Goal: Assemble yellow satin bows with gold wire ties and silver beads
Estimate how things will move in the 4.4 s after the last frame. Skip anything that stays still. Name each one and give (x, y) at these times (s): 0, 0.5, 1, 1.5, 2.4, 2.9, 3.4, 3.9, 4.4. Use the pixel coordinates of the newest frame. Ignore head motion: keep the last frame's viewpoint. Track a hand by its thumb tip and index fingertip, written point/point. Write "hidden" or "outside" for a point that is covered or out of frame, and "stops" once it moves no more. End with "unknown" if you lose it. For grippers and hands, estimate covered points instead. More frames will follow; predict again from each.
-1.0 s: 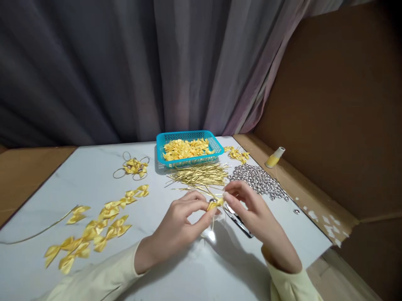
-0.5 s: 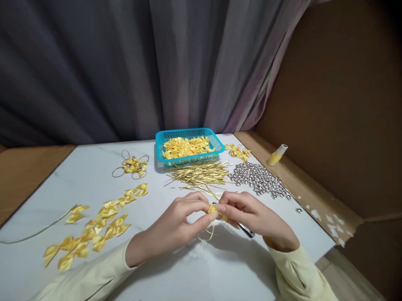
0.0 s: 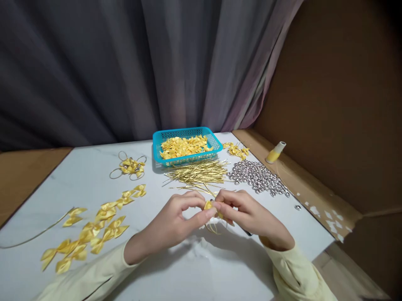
yellow satin bow with silver bead and gold loop: (212, 208) (213, 204) (210, 208) (209, 211) (211, 212) (209, 218) (211, 217) (210, 216) (210, 212)
left hand: (214, 211)/(209, 224) (214, 205)/(214, 218) (214, 210)/(209, 224) (213, 215)/(208, 226) (212, 214)/(204, 226) (211, 221)/(204, 233) (213, 220)/(209, 231) (215, 219)/(209, 231) (213, 216)/(208, 227)
right hand: (215, 205)/(221, 219) (220, 195)/(222, 213) (217, 211)/(223, 217) (215, 213)/(222, 221) (217, 213)/(220, 221) (220, 219)/(216, 229) (224, 218)/(220, 226) (214, 216)/(217, 222) (220, 199)/(225, 207)

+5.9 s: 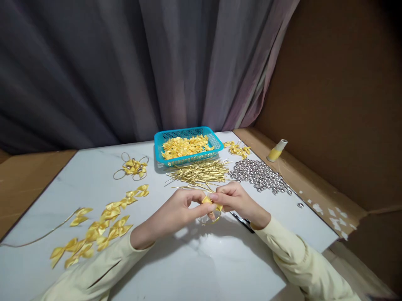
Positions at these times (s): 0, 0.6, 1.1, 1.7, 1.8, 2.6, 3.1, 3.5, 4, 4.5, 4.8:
right hand: (211, 197)/(223, 209) (216, 180)/(221, 196) (216, 177)/(221, 184) (220, 174)/(225, 180) (220, 174)/(226, 181) (218, 169)/(224, 180) (211, 187)/(210, 195) (222, 198)/(212, 208) (223, 197)/(213, 204) (216, 191)/(213, 200) (214, 193)/(210, 196)

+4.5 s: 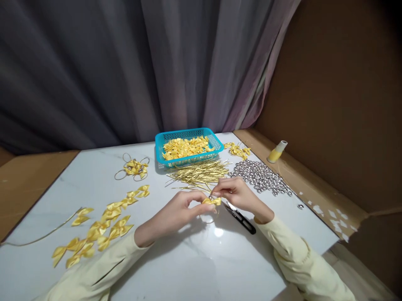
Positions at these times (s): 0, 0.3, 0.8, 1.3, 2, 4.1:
yellow satin bow with silver bead and gold loop: (212, 201) (212, 201) (215, 198) (214, 198) (213, 203) (206, 209)
black thread snips: (241, 218) (241, 218) (241, 218) (241, 218) (241, 218) (246, 205)
left hand: (214, 205)/(214, 214) (213, 206)/(211, 213) (212, 207)/(209, 216) (207, 207)/(208, 213) (213, 210)/(215, 202) (209, 201)/(212, 206)
right hand: (216, 192)/(213, 200) (214, 193)/(210, 197) (220, 193)/(212, 197) (218, 203)/(217, 200) (217, 208)/(216, 207) (253, 204)/(250, 209)

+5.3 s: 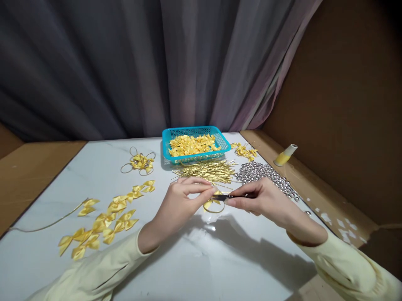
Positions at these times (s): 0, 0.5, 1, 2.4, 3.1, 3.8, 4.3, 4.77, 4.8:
yellow satin bow with silver bead and gold loop: (212, 200) (209, 201) (209, 201) (210, 193) (208, 194) (207, 193) (206, 190) (211, 192) (212, 192)
black thread snips: (231, 196) (229, 197) (228, 198) (225, 198) (239, 201) (254, 197) stops
left hand: (213, 192)/(217, 194) (213, 190)/(217, 197) (212, 191)/(216, 198) (210, 188)/(215, 196) (172, 179)/(166, 186) (203, 194)/(208, 191) (202, 190)/(205, 188) (206, 194)/(211, 187) (206, 194)/(210, 187)
right hand: (228, 203)/(227, 206) (224, 204)/(222, 208) (222, 203)/(222, 207) (217, 201)/(216, 205) (238, 205)/(237, 200) (211, 196)/(213, 199) (221, 184)/(215, 183) (214, 199)/(211, 195) (215, 199)/(211, 195)

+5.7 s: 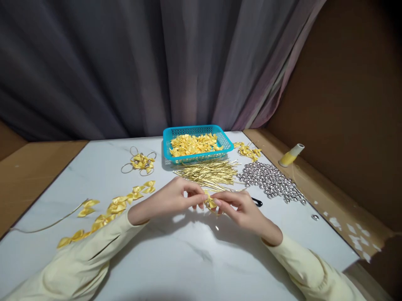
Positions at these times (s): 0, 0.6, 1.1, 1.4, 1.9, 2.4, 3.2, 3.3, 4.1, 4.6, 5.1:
yellow satin bow with silver bead and gold loop: (210, 202) (212, 190) (212, 196) (213, 200) (215, 198) (212, 201) (214, 198) (214, 197) (217, 210) (221, 207) (221, 208)
left hand: (209, 196)/(205, 208) (206, 180)/(204, 204) (210, 195)/(212, 207) (209, 201)/(213, 208) (213, 204)/(212, 209) (208, 205)/(210, 212) (211, 198)/(211, 209) (211, 198)/(211, 210) (212, 208)/(217, 204) (211, 209)/(212, 213) (210, 210)/(212, 210)
right hand: (217, 202)/(207, 204) (222, 200)/(214, 190) (223, 209)/(211, 202) (221, 214)/(215, 194) (219, 207)/(216, 193) (223, 202)/(223, 179) (233, 200)/(232, 187) (225, 200)/(222, 190) (227, 207)/(219, 210) (230, 206)/(220, 204) (225, 217)/(219, 208)

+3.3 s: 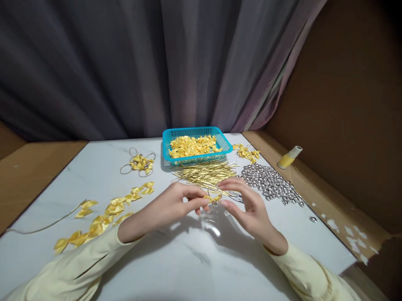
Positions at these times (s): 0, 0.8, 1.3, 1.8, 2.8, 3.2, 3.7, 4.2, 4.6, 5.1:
yellow satin bow with silver bead and gold loop: (213, 199) (216, 211) (220, 209) (220, 210) (212, 210) (213, 206) (212, 204) (219, 200) (215, 199) (214, 200)
left hand: (209, 200)/(210, 212) (211, 210)/(215, 205) (210, 211)/(211, 215) (209, 211)/(211, 211) (210, 213)/(210, 216) (212, 205)/(209, 211) (214, 199)/(212, 210) (209, 195)/(211, 198) (213, 207)/(211, 203) (207, 204)/(211, 204)
right hand: (223, 202)/(221, 192) (226, 209)/(217, 212) (228, 208)/(218, 206) (223, 219)/(218, 209) (218, 210)/(213, 212) (213, 226)/(212, 199) (220, 206)/(212, 199) (224, 198)/(224, 201) (224, 202)/(218, 199) (224, 205)/(216, 198)

